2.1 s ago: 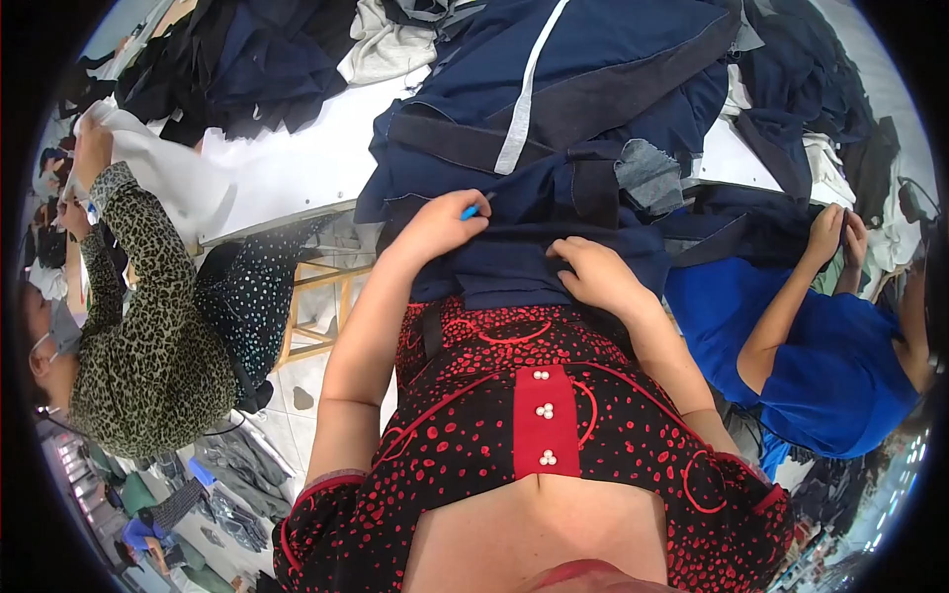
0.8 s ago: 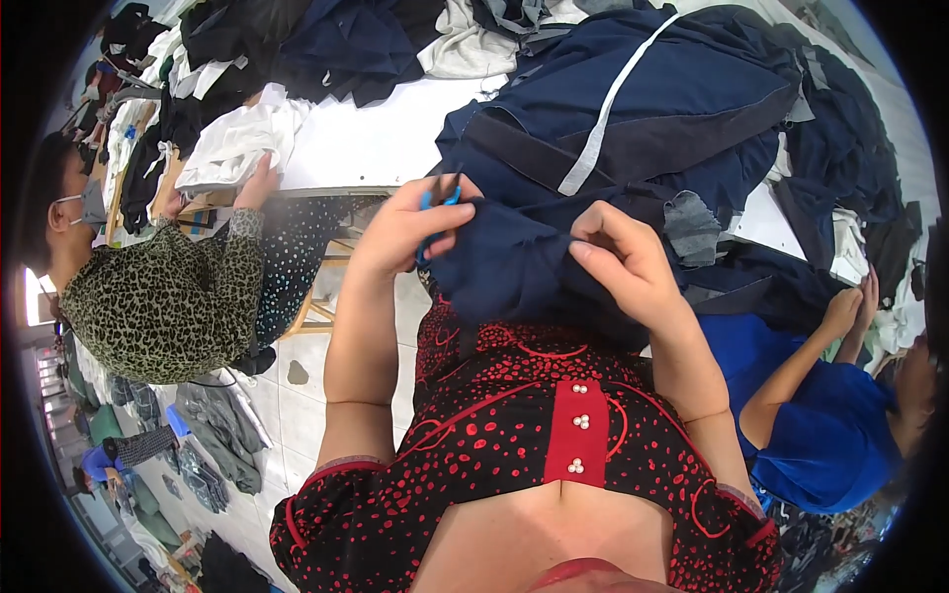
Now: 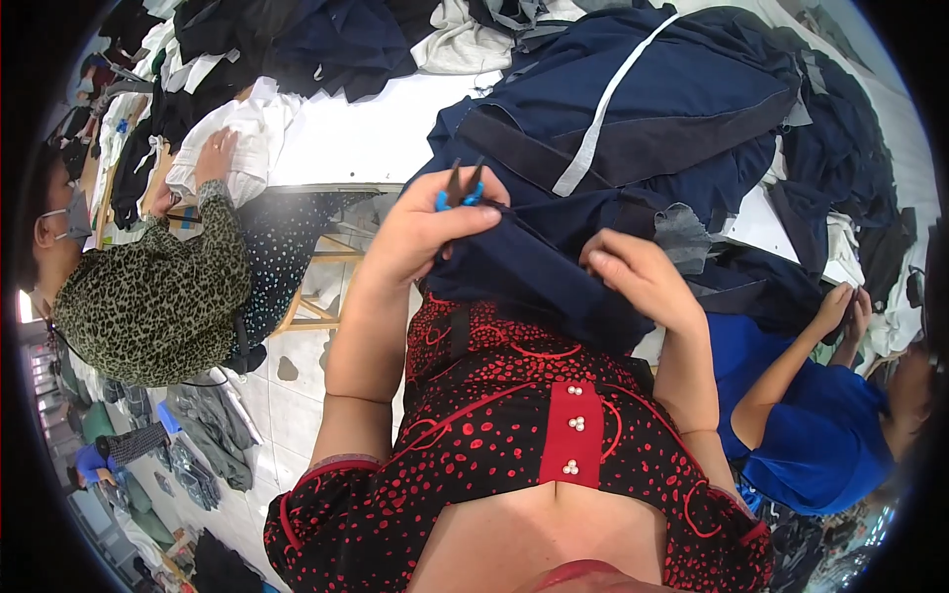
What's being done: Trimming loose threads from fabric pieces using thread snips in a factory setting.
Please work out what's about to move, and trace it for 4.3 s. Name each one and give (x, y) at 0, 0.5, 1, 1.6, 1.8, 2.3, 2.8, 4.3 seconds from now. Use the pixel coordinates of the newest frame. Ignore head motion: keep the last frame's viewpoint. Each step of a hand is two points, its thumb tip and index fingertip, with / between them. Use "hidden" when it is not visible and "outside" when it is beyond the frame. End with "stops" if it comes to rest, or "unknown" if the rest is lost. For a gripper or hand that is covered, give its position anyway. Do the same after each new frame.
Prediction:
blue thread snips: (460, 193) (422, 210) (457, 217) (492, 240) (486, 233) (474, 227) (453, 250) (492, 233)
navy fabric garment: (541, 267) (537, 275) (520, 284) (522, 297) (518, 294) (518, 290) (514, 283) (523, 290)
left hand: (493, 216)/(496, 208) (465, 228)/(465, 216) (495, 235)/(501, 231) (519, 258)/(511, 260) (516, 250)/(510, 254) (509, 232)/(506, 238) (462, 267)/(465, 226) (519, 253)/(516, 232)
right hand: (593, 259)/(591, 264) (613, 222)/(617, 181) (539, 259)/(539, 261) (528, 283)/(531, 273) (530, 283)/(542, 267) (538, 275)/(529, 255) (540, 268)/(512, 227) (531, 241)/(513, 188)

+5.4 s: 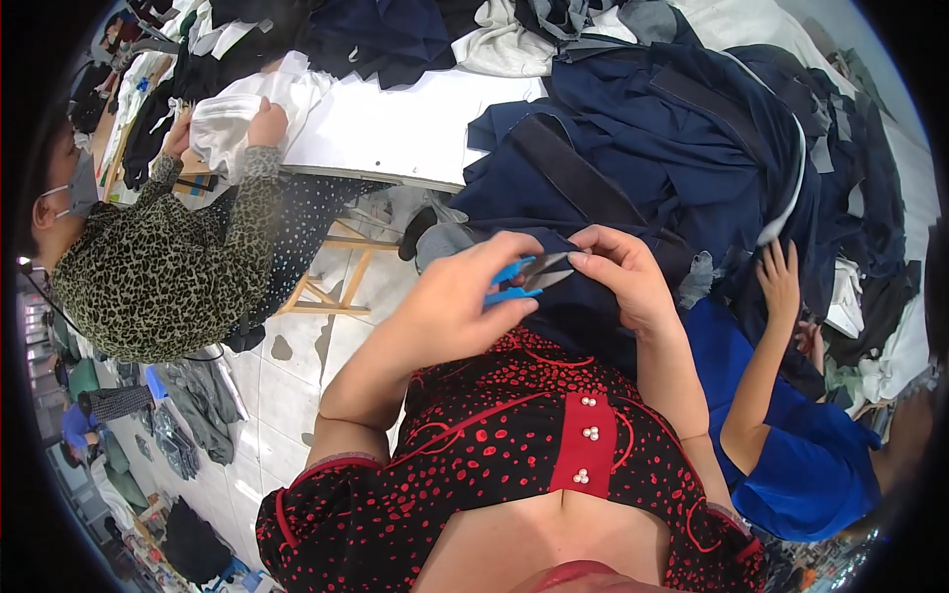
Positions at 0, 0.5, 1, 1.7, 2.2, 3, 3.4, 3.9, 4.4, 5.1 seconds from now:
blue thread snips: (519, 279) (534, 279) (537, 279) (538, 276) (541, 273) (547, 269) (546, 269) (549, 274) (548, 281) (547, 283)
left hand: (530, 305)/(534, 253) (544, 300)/(541, 259) (549, 299)/(545, 256) (553, 295)/(548, 257) unknown
right hand: (572, 260)/(561, 253) (580, 264)/(574, 250) (585, 262)/(577, 250) (588, 263)/(581, 248) (589, 259)/(585, 245) (588, 257)/(584, 247) (592, 257)/(591, 249) (596, 263)/(594, 258) stops

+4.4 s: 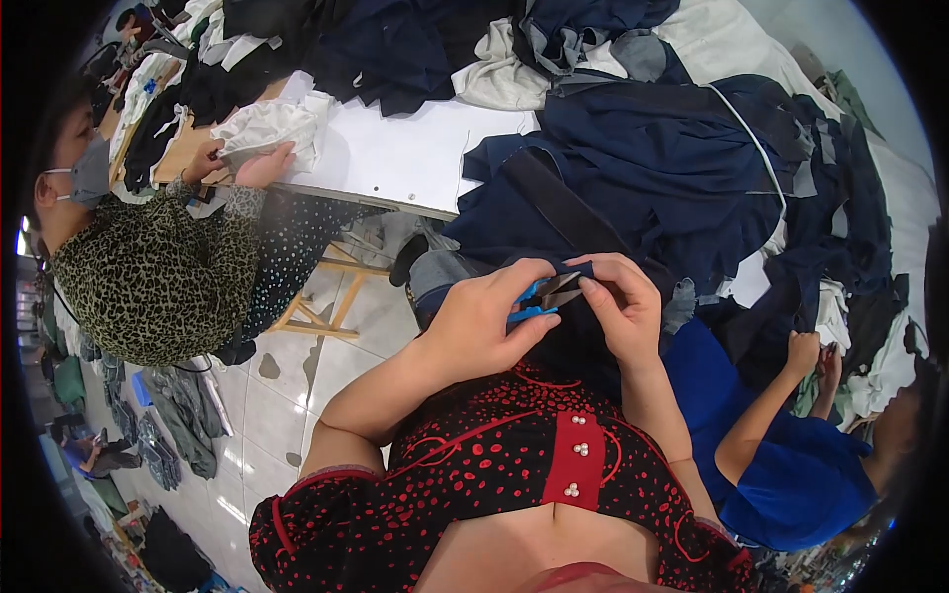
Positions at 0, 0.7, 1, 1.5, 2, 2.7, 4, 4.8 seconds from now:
blue thread snips: (538, 299) (537, 302) (537, 299) (539, 299) (541, 298) (535, 306) (482, 274) (495, 292)
navy fabric garment: (572, 323) (572, 327) (572, 326) (572, 328) (572, 327) (573, 332) (548, 305) (561, 302)
left hand: (554, 321)/(549, 276) (548, 322)/(549, 275) (546, 311)/(548, 267) (551, 316)/(548, 274) (552, 319)/(550, 272) (550, 330)/(545, 286) (523, 291)/(521, 248) (520, 293)/(524, 283)
right hand: (583, 284)/(583, 278) (580, 286)/(579, 281) (578, 286)/(577, 281) (579, 289)/(578, 284) (579, 286)/(582, 281) (583, 292)/(575, 280) (571, 292)/(567, 279) outside

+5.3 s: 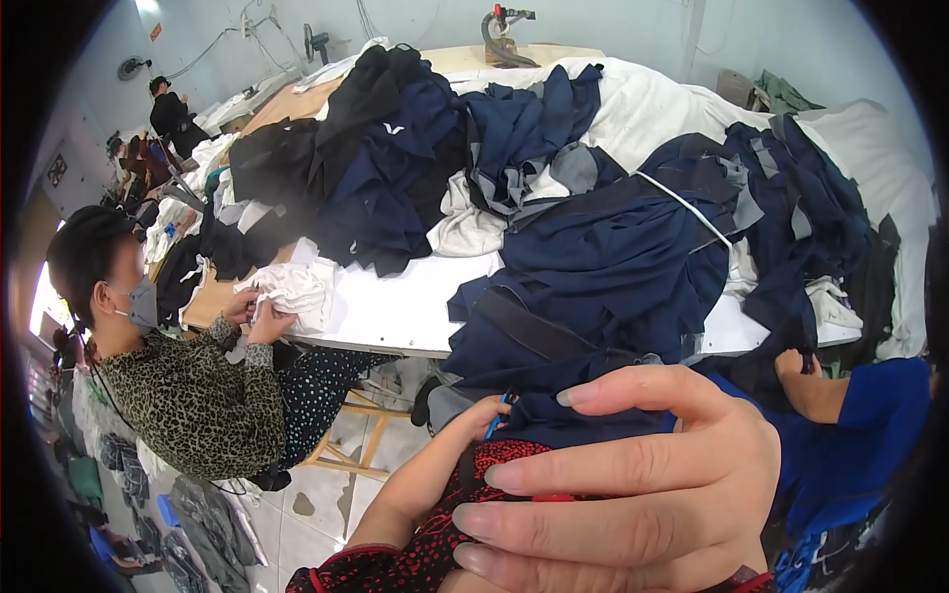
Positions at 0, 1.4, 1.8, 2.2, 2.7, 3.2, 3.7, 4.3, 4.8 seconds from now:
blue thread snips: (500, 414) (484, 391) (490, 391) (488, 383) (523, 407) (529, 403) (525, 401) (533, 401) (532, 398)
navy fabric garment: (546, 397) (537, 417) (537, 419) (537, 414) (564, 413) stops
left hand: (516, 411)/(520, 405) (517, 399)/(511, 387) (522, 401)/(518, 387) (515, 396)/(514, 383) (534, 421)/(538, 374) (538, 419)/(535, 383) (532, 417)/(532, 381) (539, 414)/(536, 378) (538, 411)/(536, 376)
right hand: (582, 590)/(516, 570) (551, 407)/(547, 405) (546, 406)/(543, 406) (551, 407)/(541, 404) (566, 389)/(558, 384) (568, 387)/(563, 381) (569, 383)/(564, 379) (571, 382)/(565, 371) (572, 381)/(568, 368)

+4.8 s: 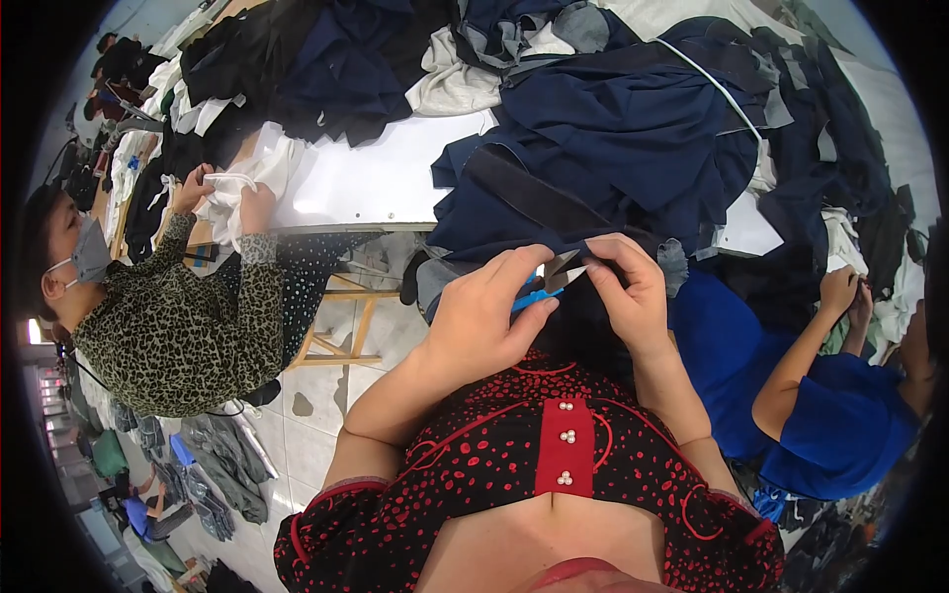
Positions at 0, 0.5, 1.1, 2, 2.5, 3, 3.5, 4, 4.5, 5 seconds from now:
blue thread snips: (541, 286) (545, 283) (547, 295) (558, 300) (554, 304) (555, 299) (558, 297) (554, 304) stops
left hand: (547, 303)/(546, 257) (551, 298)/(552, 252) (560, 313)/(559, 264) (555, 298)/(576, 279) (553, 294)/(572, 283) (563, 314)/(569, 273) (562, 315)/(570, 274) (551, 297)/(573, 283) (568, 321)/(570, 273) (568, 323)/(568, 277)

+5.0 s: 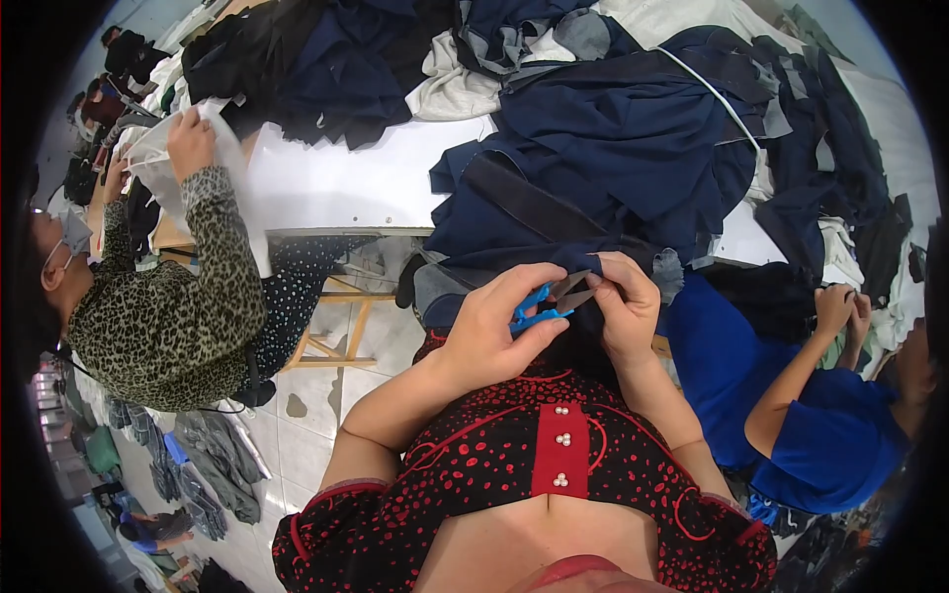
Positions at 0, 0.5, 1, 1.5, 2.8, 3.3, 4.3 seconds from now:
blue thread snips: (546, 305) (548, 308) (561, 324) (554, 301) (511, 255) (491, 241) (566, 335)
navy fabric garment: (580, 316) (581, 322) (590, 334) (578, 313) (551, 307) (539, 303) (537, 268)
left hand: (560, 325)/(560, 276) (562, 327)/(560, 282) (572, 341)/(575, 299) (549, 310)/(564, 285) (540, 279)/(545, 272) (529, 259)/(526, 258) (568, 331)/(591, 312)
right hand: (586, 282)/(583, 267) (588, 292)/(585, 273) (595, 300)/(594, 285) (583, 281)/(582, 269) (576, 290)/(575, 281) (557, 289)/(556, 290) (584, 229)/(568, 216)

